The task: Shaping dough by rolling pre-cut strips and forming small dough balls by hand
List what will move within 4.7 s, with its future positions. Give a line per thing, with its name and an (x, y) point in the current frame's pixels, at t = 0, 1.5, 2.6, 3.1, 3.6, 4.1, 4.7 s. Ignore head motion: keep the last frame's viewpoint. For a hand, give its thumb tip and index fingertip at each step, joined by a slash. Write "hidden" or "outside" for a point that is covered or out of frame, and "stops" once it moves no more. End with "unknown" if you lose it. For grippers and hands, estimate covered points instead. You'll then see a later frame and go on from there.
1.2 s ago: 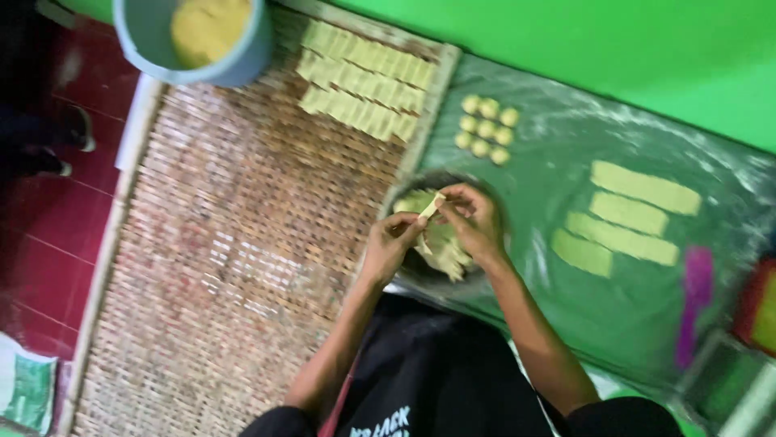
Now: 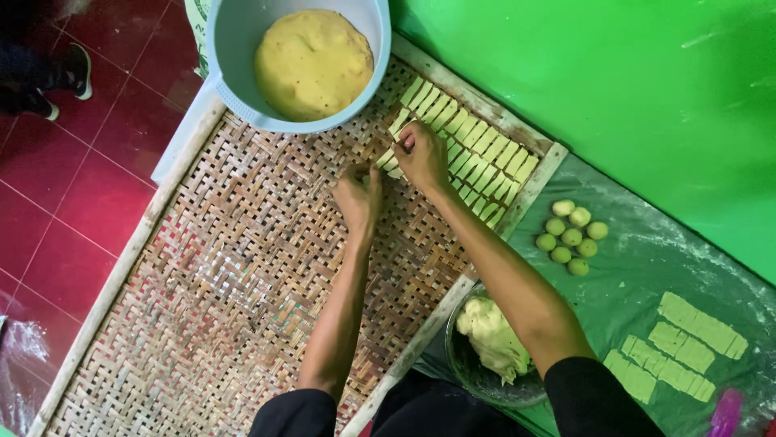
pale dough strip: (650, 390) (650, 390) (650, 390) (650, 390) (661, 393) (673, 397) (624, 431)
pale dough strip: (643, 385) (643, 385) (643, 385) (643, 385) (652, 390) (662, 396) (587, 387)
left hand: (376, 170)/(373, 168) (373, 163)/(359, 152) (585, 368)/(598, 363) (633, 401)/(644, 398) (646, 398)/(656, 394) (656, 401)/(667, 395) (596, 413)/(586, 399)
right hand: (397, 148)/(401, 140) (390, 140)/(390, 133) (651, 395)/(659, 393) (631, 377)/(645, 371) (637, 378)/(646, 377) (667, 399)/(668, 391) (621, 416)/(620, 404)

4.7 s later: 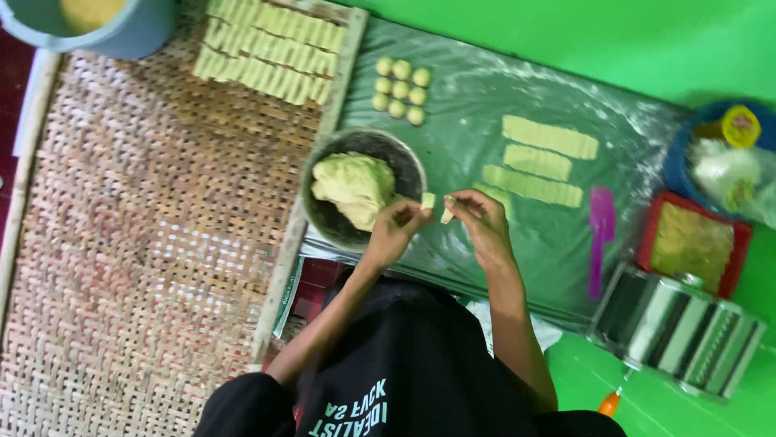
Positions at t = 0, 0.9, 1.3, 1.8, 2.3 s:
pale dough strip: (447, 214) (311, 129) (314, 130) (307, 129) (307, 129)
pale dough strip: (428, 202) (302, 135) (297, 134) (292, 131) (311, 128)
left hand: (433, 215)/(428, 211) (312, 143)/(304, 136) (305, 143)/(299, 134) (293, 135)/(299, 136) (303, 136)/(304, 134)
right hand: (446, 204)/(447, 198) (321, 122)/(318, 117) (326, 124)/(323, 118) (321, 103)/(316, 99) (313, 118)/(311, 112)

